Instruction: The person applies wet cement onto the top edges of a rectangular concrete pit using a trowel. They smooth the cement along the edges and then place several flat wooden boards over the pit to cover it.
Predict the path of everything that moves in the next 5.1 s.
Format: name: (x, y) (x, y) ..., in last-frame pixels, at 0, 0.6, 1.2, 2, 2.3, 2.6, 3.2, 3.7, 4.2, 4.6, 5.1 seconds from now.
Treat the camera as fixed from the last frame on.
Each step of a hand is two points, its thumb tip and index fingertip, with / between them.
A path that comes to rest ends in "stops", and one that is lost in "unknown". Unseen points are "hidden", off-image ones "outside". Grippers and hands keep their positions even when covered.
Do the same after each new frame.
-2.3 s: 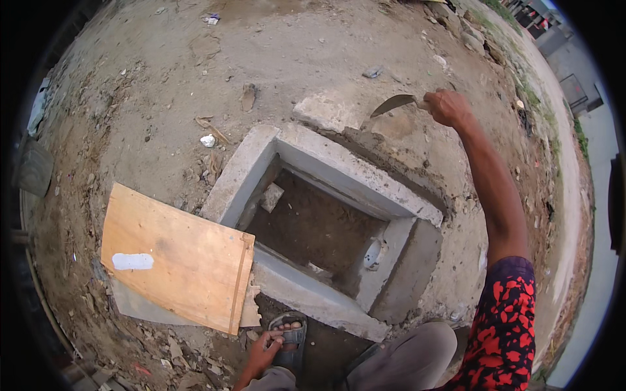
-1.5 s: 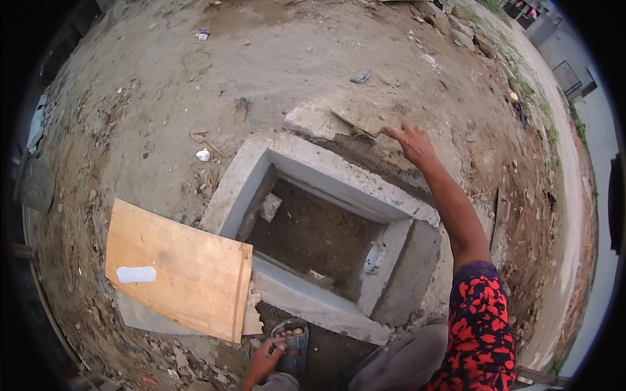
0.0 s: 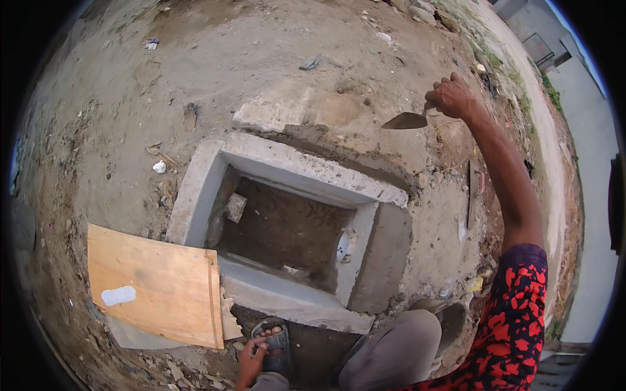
steel trowel with wooden handle: (413, 119) (394, 141) (392, 112) (406, 106) (412, 91) (401, 107) (384, 115) (402, 107) (401, 130) (400, 138) (380, 140)
right hand: (435, 104)/(434, 103) (415, 169)/(416, 157) (419, 122)/(417, 119) (428, 104)/(427, 100) (430, 96)/(429, 94) (426, 109)/(424, 107) (422, 123)/(416, 113) (421, 133)/(414, 126) (424, 136)/(421, 133) (427, 157)/(421, 143) (408, 156)/(403, 147)

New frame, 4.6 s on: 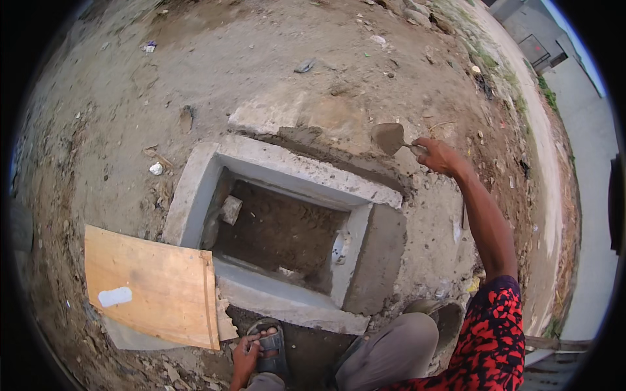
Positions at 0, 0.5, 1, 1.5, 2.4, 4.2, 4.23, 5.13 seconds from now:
steel trowel with wooden handle: (393, 140) (373, 142) (385, 135) (387, 109) (388, 103) (353, 138) (360, 129) (327, 103)
right hand: (420, 158)/(414, 144) (401, 157)/(396, 148) (404, 154)/(404, 150) (415, 119)/(414, 117) (411, 112)/(410, 110) (393, 156)/(379, 142) (397, 150)/(385, 137) (358, 107)/(351, 94)

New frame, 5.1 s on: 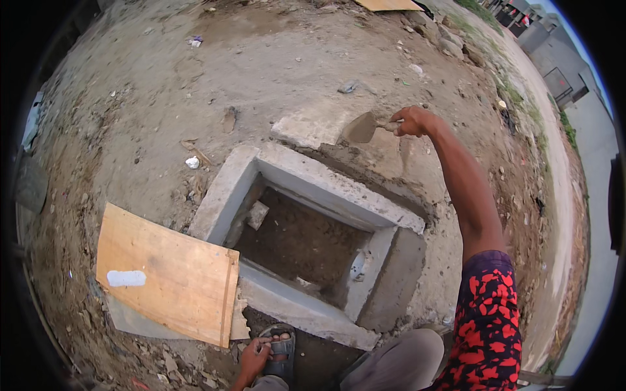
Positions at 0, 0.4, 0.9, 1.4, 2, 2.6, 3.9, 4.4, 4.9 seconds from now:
steel trowel with wooden handle: (368, 127) (372, 122) (433, 119) (474, 266) (453, 355) (426, 359) hidden hidden hidden
cement-stained bucket: (437, 330) (437, 330) (437, 330) (437, 330) (437, 330) (428, 348) (432, 361) (434, 362) (441, 361)
left hand: (267, 345)/(269, 342) (269, 346)/(271, 342) (269, 341)/(271, 341) (269, 334)/(266, 334) (408, 331)/(411, 314) (414, 346)/(416, 327) (412, 375)/(431, 362) (413, 376)/(431, 362) (420, 363)/(435, 347)
right hand: (396, 135)/(391, 122) (412, 128)/(409, 115) (435, 145)/(439, 138) (455, 303)/(455, 296) (451, 372)/(452, 371) (425, 381)/(428, 375) (419, 390)/(416, 389) (427, 363)/(427, 361) (430, 363)/(431, 360)

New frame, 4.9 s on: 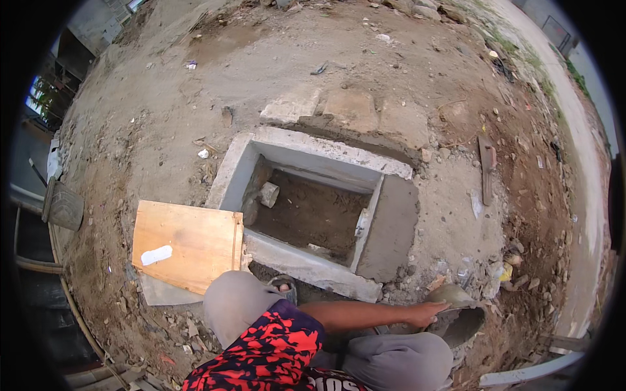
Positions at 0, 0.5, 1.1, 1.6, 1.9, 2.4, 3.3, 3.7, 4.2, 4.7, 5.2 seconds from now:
steel trowel with wooden handle: hidden (457, 316) (457, 309) (456, 302) (456, 296) (456, 296) (456, 296) (454, 304) (452, 313) (468, 325) (442, 344)
cement-stained bucket: (456, 316) (452, 306) (450, 302) (450, 302) (450, 302) (450, 302) (450, 302) (450, 302) (450, 302) (452, 321) (445, 329)
left hand: (433, 320)/(450, 302) (434, 297)/(441, 278) (307, 268)/(312, 255) (296, 311)/(302, 303) (300, 316)/(310, 306) unknown
right hand: (448, 322)/(451, 320) (451, 327)/(454, 324) (447, 315)/(451, 312) (445, 324)/(450, 320) (475, 311)/(483, 299) (345, 327)/(330, 302) (359, 310)/(347, 283) (440, 277)/(446, 242) (432, 335)/(444, 334) (456, 350)/(459, 347) (434, 364)/(436, 364)

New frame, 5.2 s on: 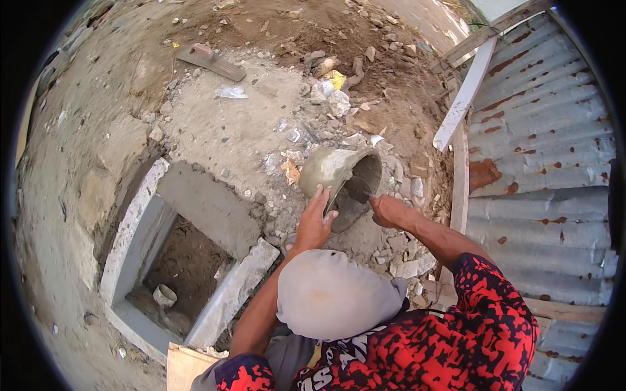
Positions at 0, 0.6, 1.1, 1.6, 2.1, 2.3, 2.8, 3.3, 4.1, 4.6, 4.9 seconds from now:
steel trowel with wooden handle: (360, 192) (345, 204) (301, 163) (105, 187) (92, 169) (90, 172) (109, 162) (110, 168) (107, 165) (101, 185) (87, 223)
cement-stained bucket: (341, 186) (332, 178) (300, 176) stops
left hand: (333, 211)/(323, 186) (318, 201)/(303, 176) (264, 217)/(252, 198) (263, 348)/(251, 337) (274, 351)/(272, 348) (275, 356)/(272, 353) (274, 354)/(270, 351) stops
right hand: (378, 208)/(381, 204) (360, 231)/(351, 219) (346, 205)/(335, 187) (148, 194)/(142, 178) (102, 169)/(104, 177) (106, 167)/(110, 171) (119, 169)/(123, 161) (121, 167)/(124, 158) (121, 162)/(121, 152) (107, 194)/(111, 190) (93, 229)/(97, 218)

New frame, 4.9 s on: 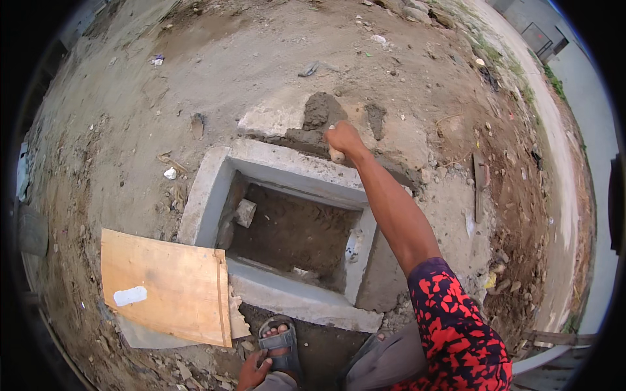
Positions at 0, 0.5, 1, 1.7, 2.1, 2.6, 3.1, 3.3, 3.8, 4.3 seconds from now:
steel trowel with wooden handle: (333, 120) (339, 120) (345, 130) (345, 115) (337, 120) (337, 119) (290, 110) (271, 115) (255, 131) (265, 140)
right hand: (334, 133)/(341, 134) (355, 149)/(355, 140) (353, 150)/(356, 144) (354, 133)/(357, 130) (337, 136)/(339, 141) (339, 136)/(343, 137) (308, 131)/(310, 125) (297, 135)/(296, 127) (289, 160)/(279, 144) (289, 163)/(282, 149)

